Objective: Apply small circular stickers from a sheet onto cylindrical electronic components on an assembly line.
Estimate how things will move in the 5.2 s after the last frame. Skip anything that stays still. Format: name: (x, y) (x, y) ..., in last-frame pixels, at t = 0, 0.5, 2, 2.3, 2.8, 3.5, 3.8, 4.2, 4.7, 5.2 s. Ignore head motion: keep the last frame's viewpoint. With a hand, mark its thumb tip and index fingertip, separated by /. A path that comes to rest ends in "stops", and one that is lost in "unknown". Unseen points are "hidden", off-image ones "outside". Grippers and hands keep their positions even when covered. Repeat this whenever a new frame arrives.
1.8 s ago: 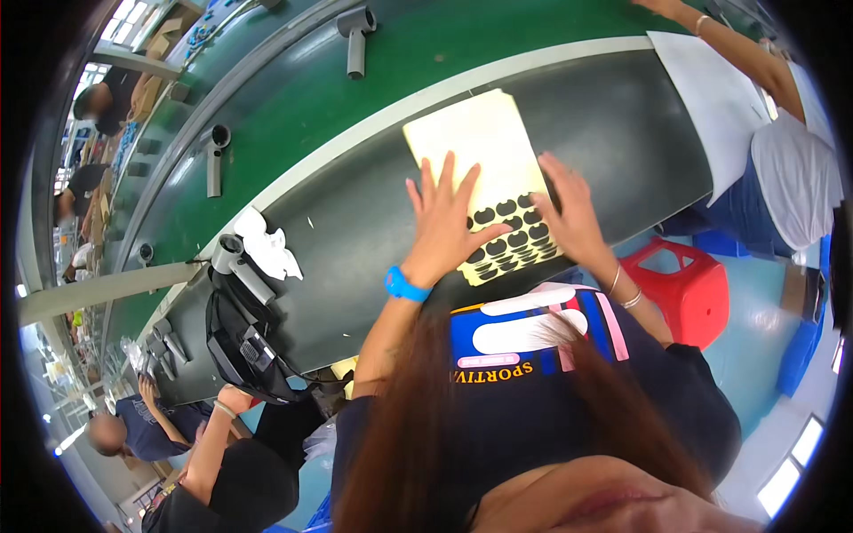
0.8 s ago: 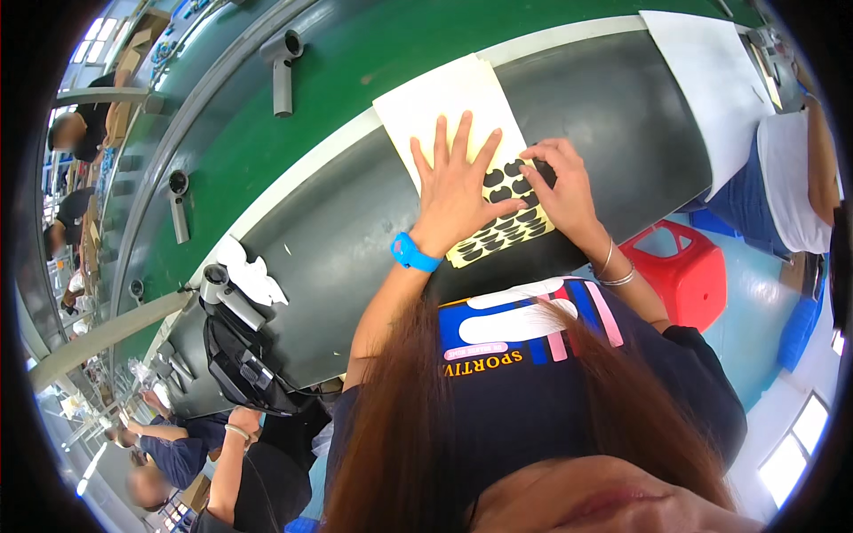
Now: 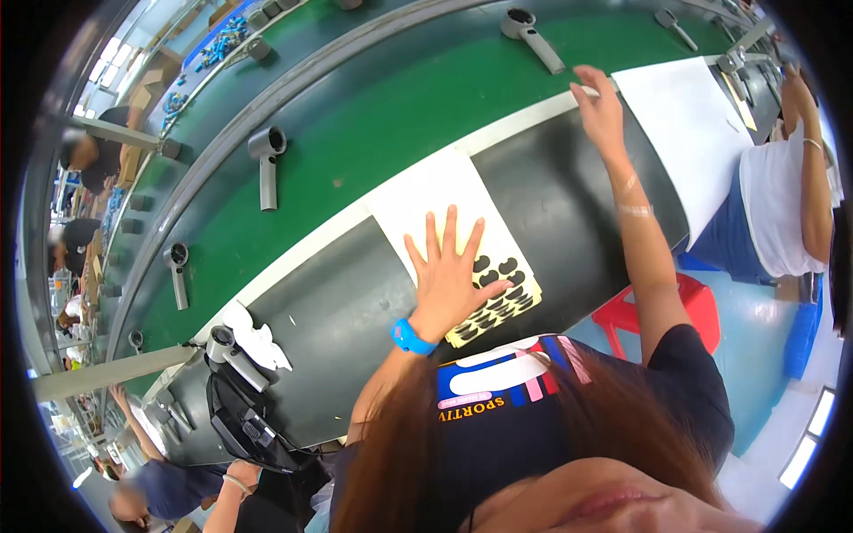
gray handheld fan body: (530, 39) (510, 73) (431, 278) (433, 276) (433, 276) (434, 270) (437, 267) (436, 266) (439, 263) (448, 261)
black round sticker: hidden hidden (459, 309) (461, 307) (459, 307) (460, 305) (462, 302) (461, 302) (469, 301) (479, 298)
left hand: (507, 285)/(483, 221) (494, 304)/(466, 248) (456, 325)/(442, 281) (457, 321)/(444, 280) (453, 317)/(445, 280) (454, 315)/(448, 278) (456, 312)/(450, 277) (456, 312)/(450, 278) (463, 312)/(458, 277) (473, 309)/(467, 276)
right hand: (571, 85)/(579, 70) (524, 52)/(549, 9) (478, 306)/(493, 254) (480, 304)/(498, 254) (479, 303)/(499, 256) (484, 300)/(499, 253) (486, 297)/(501, 250) (482, 296)/(498, 250) (494, 292)/(500, 251) (500, 289)/(505, 247)

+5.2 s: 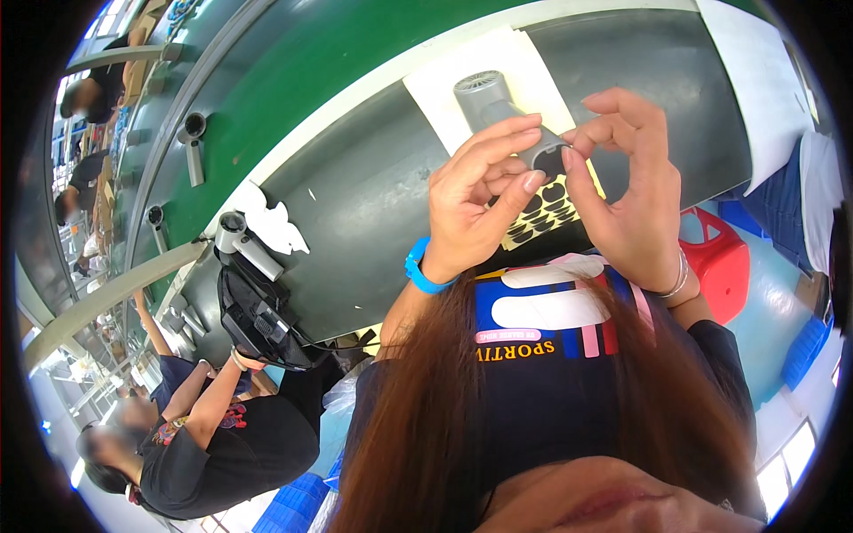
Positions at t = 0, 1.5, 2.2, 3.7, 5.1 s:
gray handheld fan body: (504, 115) (413, 60) (258, 99) stops
gray handheld fan body: hidden outside outside outside (393, 234)
yellow sticker sheet: (505, 139) (505, 139) (505, 139) (514, 134) (476, 150)
black round sticker: (549, 160) (457, 49) hidden hidden hidden
black round sticker: hidden (541, 185) (541, 185) outside (492, 219)
left hand: (534, 177)/(532, 132) (409, 150)/(397, 108) (509, 193)/(473, 125) (517, 197)/(480, 119) (509, 197)/(495, 152)
right hand: (575, 155)/(593, 97) (451, 73)/(435, 36) (525, 64)/(509, 48) outside (546, 189)/(571, 120)

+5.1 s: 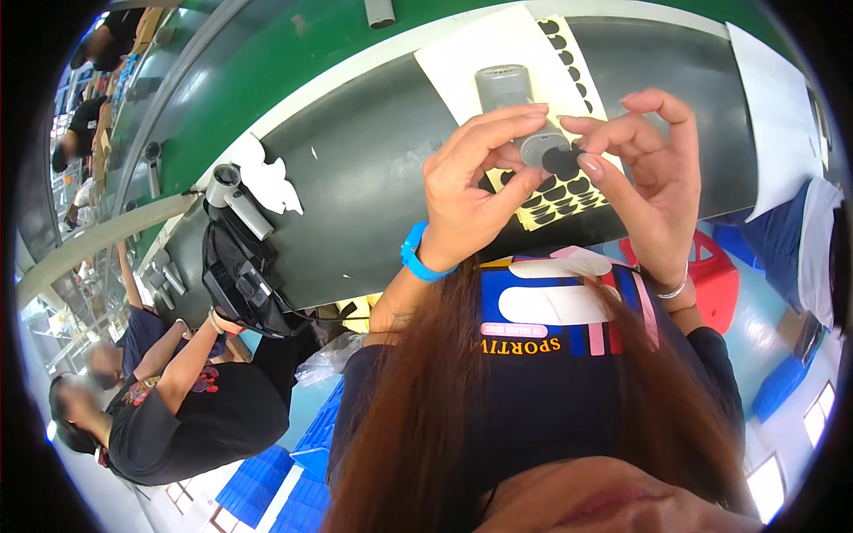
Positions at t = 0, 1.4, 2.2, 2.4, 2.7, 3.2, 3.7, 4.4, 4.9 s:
gray handheld fan body: (517, 109) (512, 92) (552, 57) (553, 56) (527, 67) (536, 77) (535, 83) (463, 120) (404, 46)
black round sticker: (561, 163) (553, 149) (567, 137) (568, 138) (560, 141) (574, 144) (576, 149) (506, 143) (498, 132)
left hand: (539, 168)/(537, 117) (548, 175)/(548, 119) (549, 170)/(551, 121) (549, 170)/(550, 121) (549, 170)/(552, 125) (562, 170)/(561, 125) (562, 171)/(565, 131) (533, 154)/(522, 107) (514, 125)/(515, 119)
right hand: (587, 161)/(621, 99) (581, 161)/(623, 104) (582, 157)/(624, 99) (582, 157)/(625, 99) (581, 157)/(623, 101) (594, 154)/(626, 115) (595, 150)/(630, 106) (542, 146)/(525, 104) (521, 139)/(495, 97)

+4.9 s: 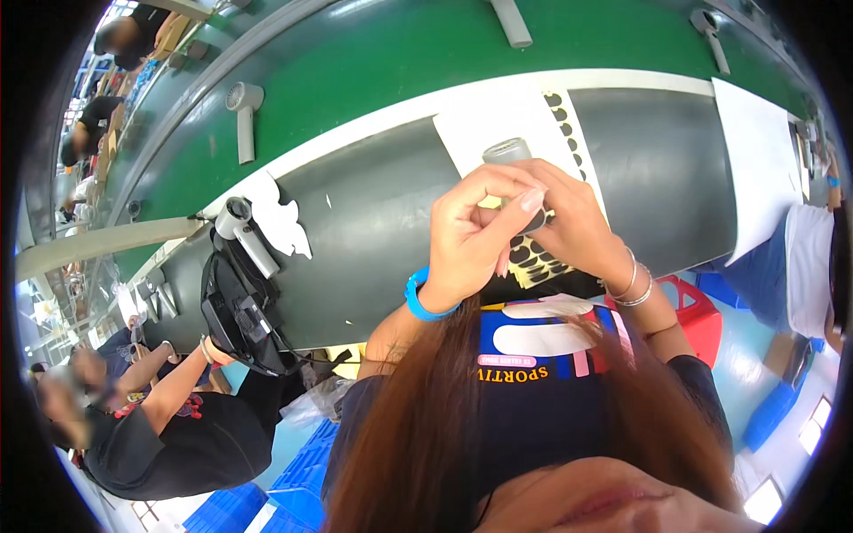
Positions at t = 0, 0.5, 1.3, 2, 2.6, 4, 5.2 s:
gray handheld fan body: (517, 180) (590, 5) hidden hidden hidden (331, 60) (331, 60)
gray handheld fan body: (509, 19) (509, 19) (523, 103) (551, 150) (598, 159) (610, 167) (608, 165)
black round sticker: hidden (554, 211) (554, 211) (578, 193) (647, 210) (639, 206) (638, 205)
left hand: (531, 202)/(531, 196) (500, 56)/(470, 49) (521, 95)/(491, 59) (552, 161)/(541, 124) (588, 183)/(593, 153) (608, 224)/(618, 184) (607, 221)/(619, 186)
right hand: (529, 209)/(513, 172) (606, 31)/(581, 10) (560, 207)/(567, 191) (569, 193)/(571, 186) (650, 215)/(652, 209) (643, 212)/(676, 175) (644, 210)/(675, 175)

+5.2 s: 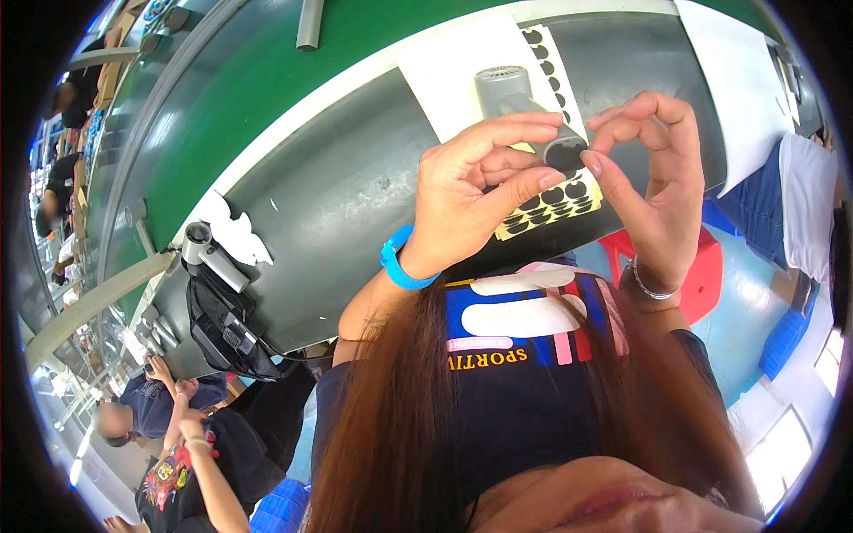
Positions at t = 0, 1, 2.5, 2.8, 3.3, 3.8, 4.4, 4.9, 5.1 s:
gray handheld fan body: (525, 111) (526, 110) outside (283, 46) stops
gray handheld fan body: outside outside outside outside (427, 64) (463, 87) (496, 116) stops
black round sticker: (500, 167) (500, 167) (500, 167) (500, 167) (500, 167) (500, 164) (525, 157) stops
left hand: (545, 177)/(550, 131) (557, 163)/(558, 132) (439, 32)/(433, 16) (459, 1)/outside (429, 21)/outside (491, 96)/(464, 51) (515, 166)/(521, 119) (531, 180)/(536, 129) (532, 181)/(537, 130)
right hand: (591, 155)/(624, 105) (601, 151)/(627, 100) outside outside (515, 161)/(516, 151) (523, 164)/(526, 155) (568, 154)/(601, 94) (568, 158)/(600, 104) (567, 159)/(600, 105)

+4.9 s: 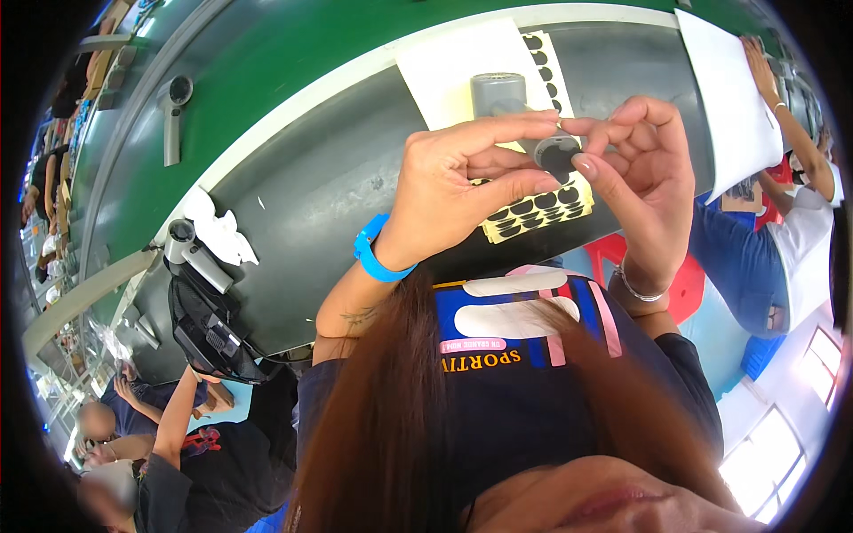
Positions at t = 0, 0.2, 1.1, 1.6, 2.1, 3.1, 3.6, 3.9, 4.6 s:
gray handheld fan body: (520, 117) (520, 117) (524, 116) (527, 114) (523, 114) (461, 115) outside outside hidden
left hand: (542, 181)/(550, 132) (542, 182)/(550, 133) (539, 176)/(552, 132) (536, 175)/(548, 133) (541, 178)/(549, 136) (505, 148)/(513, 129) (483, 151)/(473, 113) (500, 168)/(490, 117) (490, 205)/(512, 114)
right hand: (579, 161)/(611, 112) (577, 162)/(611, 113) (578, 159)/(612, 114) (577, 157)/(610, 111) (585, 155)/(617, 111) (490, 147)/(466, 113) outside (546, 33)/(528, 9) (533, 172)/(530, 162)

